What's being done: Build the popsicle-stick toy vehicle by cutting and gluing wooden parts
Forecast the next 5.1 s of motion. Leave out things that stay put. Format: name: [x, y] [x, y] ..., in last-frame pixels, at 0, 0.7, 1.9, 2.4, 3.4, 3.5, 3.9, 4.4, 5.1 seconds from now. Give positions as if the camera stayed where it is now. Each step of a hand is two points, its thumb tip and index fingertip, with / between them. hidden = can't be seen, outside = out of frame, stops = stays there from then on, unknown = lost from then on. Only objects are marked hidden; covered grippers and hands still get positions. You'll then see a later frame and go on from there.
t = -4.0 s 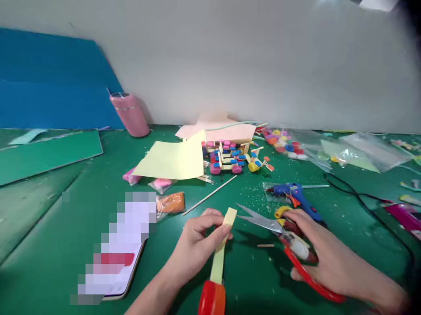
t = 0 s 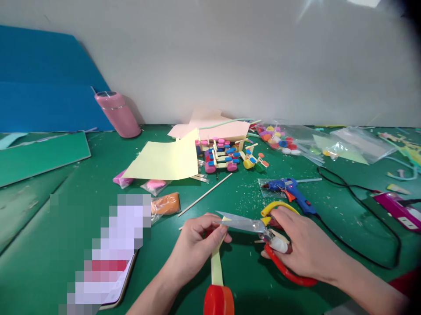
scissors with red and yellow handles: [270, 234] [270, 233] [284, 215] [292, 218] stops
popsicle-stick toy vehicle with red wheels: [216, 267] [216, 267] [232, 246] stops
short wooden dowel: [181, 228] [181, 228] [181, 228] [203, 215] [228, 218] [229, 217] [231, 216] [230, 219] [229, 222]
left hand: [230, 228]/[232, 240] [230, 226]/[231, 241] [204, 217]/[210, 211] [194, 220]/[194, 226] [237, 224]/[235, 216] [237, 223]/[238, 218] [235, 221]/[235, 220] [233, 222]/[233, 219] [232, 223]/[235, 219]
right hand: [265, 248]/[273, 232] [263, 235]/[276, 233] [259, 209]/[255, 199] [257, 210]/[250, 203] [243, 215]/[240, 218] [244, 214]/[240, 217] [246, 212]/[242, 213] [244, 213]/[240, 216] [243, 216]/[239, 218]

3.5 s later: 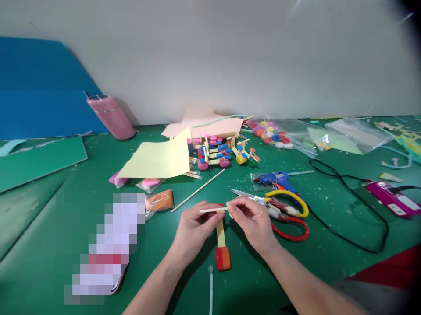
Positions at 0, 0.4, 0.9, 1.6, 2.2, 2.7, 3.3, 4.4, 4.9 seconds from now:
left hand: [224, 216]/[226, 211] [222, 214]/[223, 213] [220, 215]/[221, 212] [219, 216]/[223, 212] [220, 216]/[223, 213] [218, 218]/[220, 210] [205, 213]/[215, 214] [199, 207]/[212, 210] [210, 216]/[213, 214]

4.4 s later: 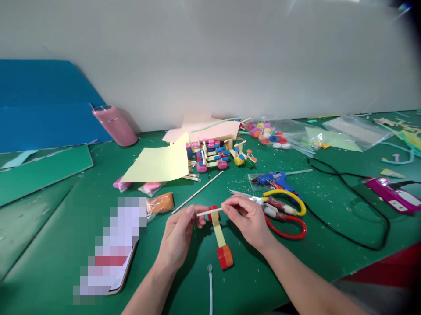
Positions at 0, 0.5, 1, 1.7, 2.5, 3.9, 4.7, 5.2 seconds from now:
left hand: [196, 207]/[209, 210] [207, 216]/[209, 213] [207, 216]/[209, 212] [203, 215]/[204, 210] [205, 215]/[205, 210] [201, 212]/[207, 208] [201, 213]/[208, 209] [208, 215]/[207, 204]
right hand: [225, 207]/[221, 211] [224, 207]/[221, 208] [231, 201]/[224, 202] [228, 211]/[222, 202] [217, 221]/[214, 208] [231, 207]/[226, 212] stops

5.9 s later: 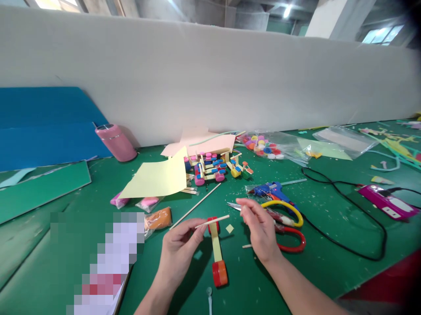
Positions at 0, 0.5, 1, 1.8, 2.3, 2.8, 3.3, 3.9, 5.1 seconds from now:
right hand: [246, 208]/[237, 202] [295, 214]/[292, 203] [289, 213]/[286, 204] [228, 220]/[225, 222] [229, 218]/[225, 219] [228, 219]/[225, 221] [228, 219]/[225, 220] [232, 217]/[229, 220] [231, 217]/[227, 220]

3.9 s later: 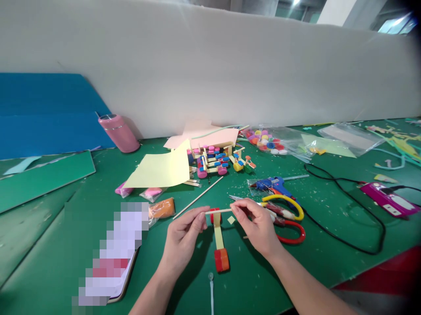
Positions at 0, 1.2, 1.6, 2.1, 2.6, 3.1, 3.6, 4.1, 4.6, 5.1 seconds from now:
scissors with red and yellow handles: [274, 214] [274, 214] [274, 214] [274, 214] [274, 214] [270, 212] [275, 211] [277, 207] [282, 206] [287, 233]
short wooden dowel: [218, 212] [217, 212] [220, 210] [219, 211] [219, 210] [205, 200] [188, 193] [238, 226] [245, 238] [245, 220]
left hand: [205, 216]/[211, 210] [215, 220]/[217, 210] [212, 206]/[216, 206] [212, 212]/[217, 211] [211, 213]/[216, 215] [199, 205]/[204, 211] [187, 200]/[190, 205] [234, 237]/[232, 249] [230, 223]/[245, 250] [247, 219]/[255, 231]
right hand: [234, 208]/[231, 211] [234, 208]/[229, 211] [232, 207]/[228, 209] [231, 209]/[226, 211] [251, 202]/[244, 199] [280, 223]/[273, 203] [283, 221]/[274, 207] [250, 211]/[253, 204] [255, 215]/[258, 207] [272, 246]/[276, 231]

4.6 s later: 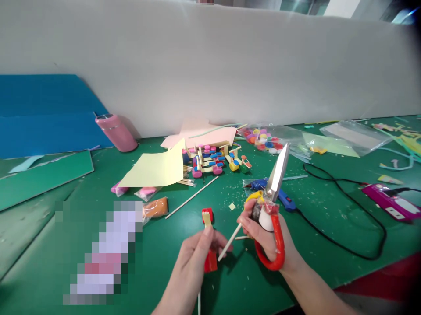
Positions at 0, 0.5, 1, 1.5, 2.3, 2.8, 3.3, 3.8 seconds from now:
scissors with red and yellow handles: [269, 210] [277, 238] [280, 264] [279, 273] [286, 278] [279, 272] [271, 251] [267, 246]
short wooden dowel: [230, 242] [231, 223] [232, 236] [232, 240] [249, 245] [240, 257] [238, 228] [230, 219]
left hand: [216, 226]/[231, 253] [232, 222]/[240, 234] [233, 240]/[242, 243] [232, 251]/[237, 274] [239, 251]/[248, 263] [242, 251]/[251, 281] [236, 232]/[243, 254] [232, 223]/[235, 238]
right hand: [241, 218]/[246, 209] [260, 250]/[265, 234] [268, 283]/[276, 260] [269, 285]/[272, 265] [277, 292]/[271, 268] [270, 282]/[267, 261] [257, 260]/[259, 246] [258, 251]/[260, 252]

